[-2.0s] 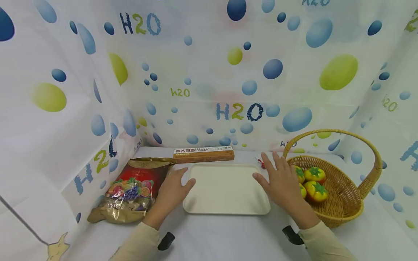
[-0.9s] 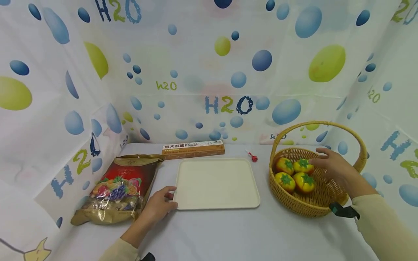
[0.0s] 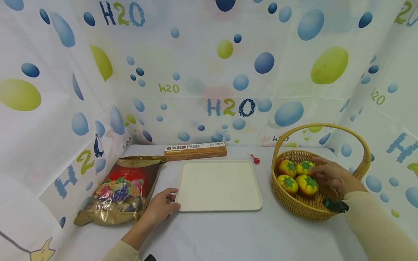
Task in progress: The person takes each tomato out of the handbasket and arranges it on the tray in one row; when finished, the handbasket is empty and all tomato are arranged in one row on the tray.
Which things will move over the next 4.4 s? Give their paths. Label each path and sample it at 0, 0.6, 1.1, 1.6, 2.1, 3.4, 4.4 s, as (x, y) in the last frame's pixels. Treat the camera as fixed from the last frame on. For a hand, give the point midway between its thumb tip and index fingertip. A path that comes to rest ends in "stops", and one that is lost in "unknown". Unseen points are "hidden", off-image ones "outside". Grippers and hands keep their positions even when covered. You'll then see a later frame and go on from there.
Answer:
yellow-red tomato: (306, 168) (306, 168) (308, 165) (311, 161) (311, 162) (249, 162) (210, 165)
right hand: (305, 164) (302, 166) (304, 163) (309, 158) (309, 158) (249, 156) (209, 160)

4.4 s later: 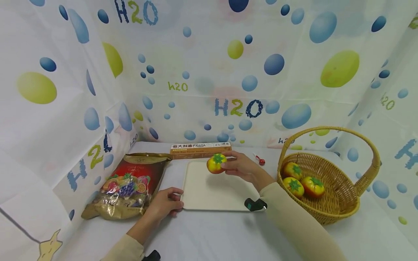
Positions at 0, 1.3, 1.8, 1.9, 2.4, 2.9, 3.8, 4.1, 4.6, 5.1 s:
yellow-red tomato: (217, 164) (197, 177) (192, 181) stops
right hand: (215, 159) (194, 171) (190, 175) (189, 175) (189, 174) (189, 174) (212, 166) (242, 162) (287, 159) (311, 160)

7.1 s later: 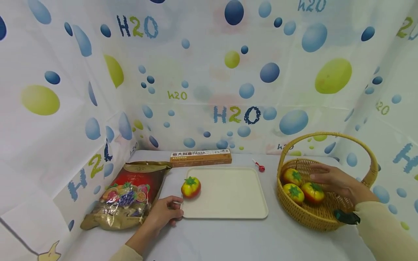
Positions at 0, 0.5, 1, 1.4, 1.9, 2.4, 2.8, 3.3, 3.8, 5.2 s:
yellow-red tomato: (292, 177) (292, 177) (292, 177) (292, 177) (291, 177) (295, 175) (299, 172) (304, 168) (308, 166) (268, 174)
right hand: (304, 171) (298, 171) (298, 173) (289, 174) (288, 177) (292, 173) (296, 168) (302, 163) (307, 162) (264, 169)

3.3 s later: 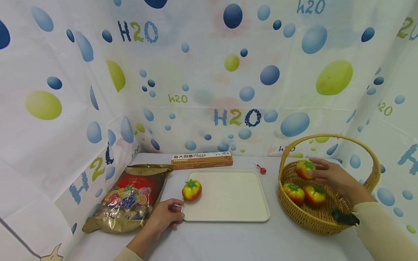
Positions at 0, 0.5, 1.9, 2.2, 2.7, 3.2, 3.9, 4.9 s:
yellow-red tomato: (306, 170) (309, 168) (268, 176) (250, 170) (236, 170) (224, 175) (214, 187) (210, 191)
right hand: (303, 165) (309, 164) (265, 171) (247, 166) (232, 165) (218, 171) (208, 182) (206, 187)

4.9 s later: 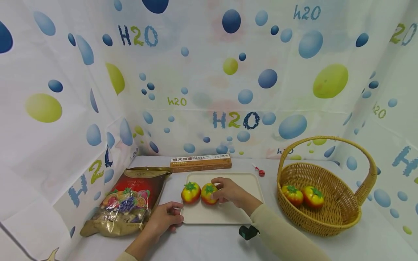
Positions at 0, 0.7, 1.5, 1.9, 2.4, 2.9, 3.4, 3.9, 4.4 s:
right hand: (205, 190) (206, 189) (207, 189) (209, 187) (219, 183) (246, 179) (280, 178) (304, 177) (316, 182)

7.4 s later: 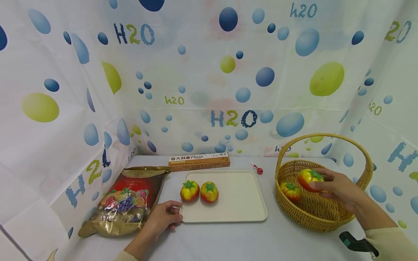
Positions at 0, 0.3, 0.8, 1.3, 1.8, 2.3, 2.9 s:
yellow-red tomato: (310, 180) (309, 178) (306, 177) (300, 175) (284, 175) (263, 172) (249, 173)
right hand: (307, 176) (305, 175) (303, 173) (295, 171) (278, 171) (256, 169) (241, 170)

